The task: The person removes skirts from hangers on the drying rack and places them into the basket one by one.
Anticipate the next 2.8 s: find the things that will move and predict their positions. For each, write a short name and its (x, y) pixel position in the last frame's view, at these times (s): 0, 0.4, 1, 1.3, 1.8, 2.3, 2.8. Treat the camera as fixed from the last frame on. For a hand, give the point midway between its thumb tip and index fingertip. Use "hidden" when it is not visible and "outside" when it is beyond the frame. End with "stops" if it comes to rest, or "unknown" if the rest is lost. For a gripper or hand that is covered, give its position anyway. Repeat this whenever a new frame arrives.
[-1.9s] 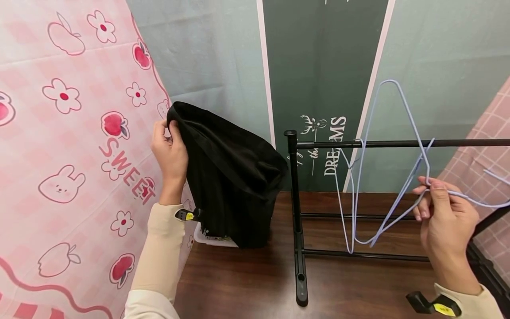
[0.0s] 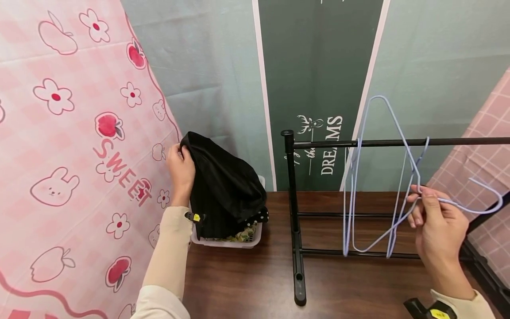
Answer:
black skirt: (223, 188) (225, 193) (228, 197) (232, 202) (236, 206) stops
left hand: (186, 145) (188, 152) (195, 162) (203, 171) (212, 187) (223, 194) (225, 198)

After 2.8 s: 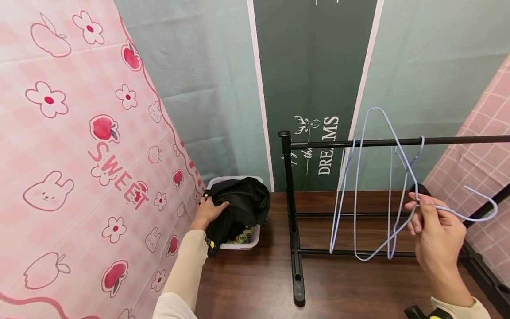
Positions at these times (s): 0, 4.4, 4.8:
left hand: (223, 199) (293, 179) (298, 180)

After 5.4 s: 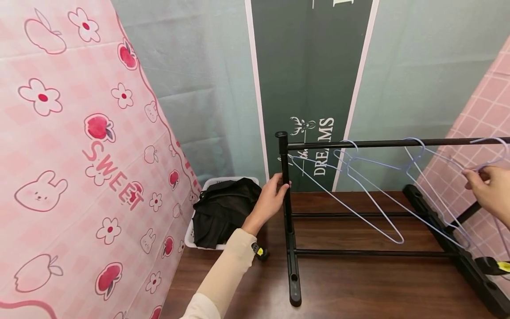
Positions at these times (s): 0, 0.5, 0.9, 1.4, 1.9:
light blue wire hanger: (465, 188) (462, 184) (455, 184) (452, 186) (451, 186)
right hand: (477, 173) (475, 169) (467, 172) (465, 174) (463, 177)

